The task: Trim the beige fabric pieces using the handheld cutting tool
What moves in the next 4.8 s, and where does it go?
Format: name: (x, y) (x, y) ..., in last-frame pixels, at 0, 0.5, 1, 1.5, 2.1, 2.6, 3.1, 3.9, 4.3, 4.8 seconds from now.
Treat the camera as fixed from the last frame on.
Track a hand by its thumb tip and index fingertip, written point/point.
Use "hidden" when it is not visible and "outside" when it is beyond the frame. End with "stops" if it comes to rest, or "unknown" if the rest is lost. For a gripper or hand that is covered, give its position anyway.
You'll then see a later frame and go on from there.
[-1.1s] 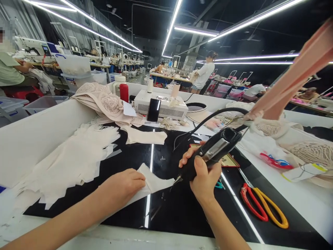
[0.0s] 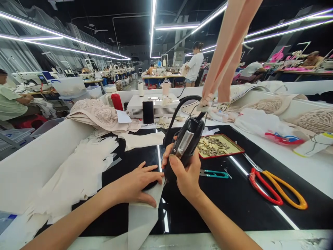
black handheld cutting tool: (184, 147) (181, 148) (182, 154) (172, 157) (181, 155) (181, 162) (181, 160) (191, 164) (201, 169) (175, 144)
beige fabric piece: (143, 214) (141, 215) (141, 217) (141, 217) (141, 219) (141, 221) (141, 222) (140, 212) (139, 212) (141, 214)
left hand: (156, 207)/(160, 189) (157, 208)/(162, 188) (156, 210)/(163, 185) (153, 207)/(166, 190) (153, 210)/(161, 196) (152, 210)/(163, 195) (151, 199)/(153, 196) (144, 188)/(154, 189) stops
right hand: (166, 153)/(174, 148) (163, 157)/(171, 152) (162, 162)/(171, 154) (153, 168)/(161, 156) (163, 163)/(170, 152) (161, 173)/(169, 156) (159, 172)/(170, 158) (172, 173)/(176, 155) (183, 184)/(183, 161) (159, 149)/(167, 138)

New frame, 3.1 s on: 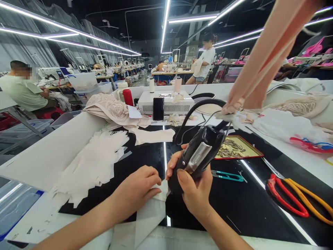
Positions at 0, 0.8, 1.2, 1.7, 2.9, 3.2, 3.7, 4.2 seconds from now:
black handheld cutting tool: (197, 157) (208, 161) (219, 168) (191, 141) (187, 144) (187, 143) (194, 147) (191, 149)
beige fabric piece: (150, 212) (148, 203) (147, 203) (150, 205) (149, 206) (149, 206) (155, 205) (154, 206)
left hand: (159, 193)/(162, 189) (153, 182)/(162, 183) (155, 182)/(161, 184) (153, 184)/(162, 184) (153, 183)/(161, 185) (153, 185)/(161, 186) (156, 191)/(163, 195) (154, 193)/(164, 197)
right hand: (174, 166)/(184, 154) (187, 169)/(191, 152) (199, 180)/(199, 158) (173, 145)/(181, 134) (170, 149)/(179, 138) (170, 148)/(178, 139) (176, 152)/(183, 141) (173, 154)/(180, 143)

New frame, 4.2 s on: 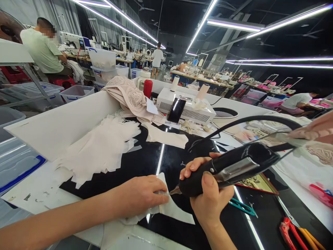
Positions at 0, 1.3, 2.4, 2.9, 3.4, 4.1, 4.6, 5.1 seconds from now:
black handheld cutting tool: (229, 170) (283, 209) (244, 182) hidden hidden hidden (276, 177) (276, 177)
beige fabric piece: (154, 208) (142, 194) (142, 191) (150, 179) (158, 167) (165, 137) (169, 140) (169, 140)
left hand: (156, 195)/(166, 203) (167, 211)/(175, 216) (168, 216)/(172, 215) unknown
right hand: (204, 168)/(211, 157) (242, 206)/(245, 185) (212, 182)/(218, 170) unknown

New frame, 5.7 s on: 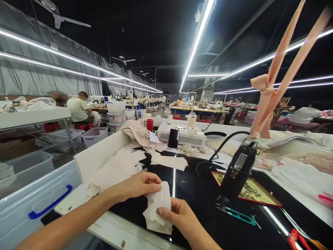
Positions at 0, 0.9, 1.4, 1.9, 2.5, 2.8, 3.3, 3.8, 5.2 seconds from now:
beige fabric piece: (158, 208) (152, 204) (150, 203) (148, 203) (148, 203) (148, 203) (149, 198) (150, 190) (163, 203)
left hand: (166, 190)/(161, 191) (158, 185)/(155, 190) (158, 183)/(156, 193) (157, 188)/(154, 194) (156, 186)/(153, 194) (155, 183)/(147, 196) (155, 181)/(152, 189) (154, 173)/(154, 179) (171, 224)/(174, 223)
right hand: (158, 210)/(153, 211) (152, 219)/(158, 222) (151, 218)/(156, 221) (150, 218)/(154, 219) (150, 218)/(154, 220) (151, 219)/(153, 220) (154, 215)/(158, 217) (162, 199)/(164, 208) unknown

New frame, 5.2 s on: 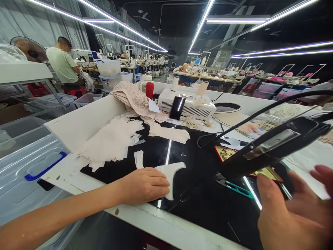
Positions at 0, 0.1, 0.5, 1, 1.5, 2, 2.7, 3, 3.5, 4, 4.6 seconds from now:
black handheld cutting tool: (271, 147) (271, 147) (265, 161) (235, 173) (226, 172) (225, 172) (223, 173) stops
left hand: (166, 195)/(169, 193) (167, 197)/(171, 194) (172, 204)/(175, 194) (173, 194)/(173, 200) (176, 192)/(175, 197) (173, 189)/(174, 197) (167, 193)/(172, 199) (171, 193)/(171, 197) (174, 194)/(173, 195) (173, 192)/(173, 198) (170, 194)/(170, 200)

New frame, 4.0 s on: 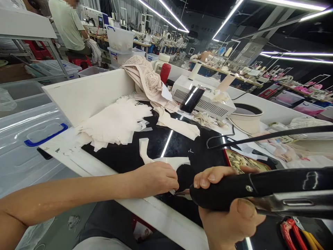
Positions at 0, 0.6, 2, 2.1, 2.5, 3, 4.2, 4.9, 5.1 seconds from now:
black handheld cutting tool: (268, 192) (267, 192) (270, 186) (272, 186) (313, 182) (270, 160) (266, 157) (264, 154) (263, 153)
beige fabric piece: (163, 163) (163, 164) (163, 164) (164, 163) (160, 176) (155, 178) (153, 175) (150, 173) (150, 173)
left hand: (174, 185)/(173, 191) (171, 187)/(170, 192) (172, 192)/(175, 190) (171, 193)/(175, 189) (165, 205)/(169, 202) (177, 179)/(182, 182) (175, 182)/(168, 185) (176, 173)/(182, 176) (173, 171)/(182, 175)
right hand: (240, 193)/(243, 170) (242, 193)/(244, 171) (229, 180)/(236, 164) (231, 184)/(237, 166) (268, 173)/(276, 162) (243, 157)/(251, 147) (230, 154)/(240, 152) (229, 151)/(240, 152) (229, 151)/(239, 152)

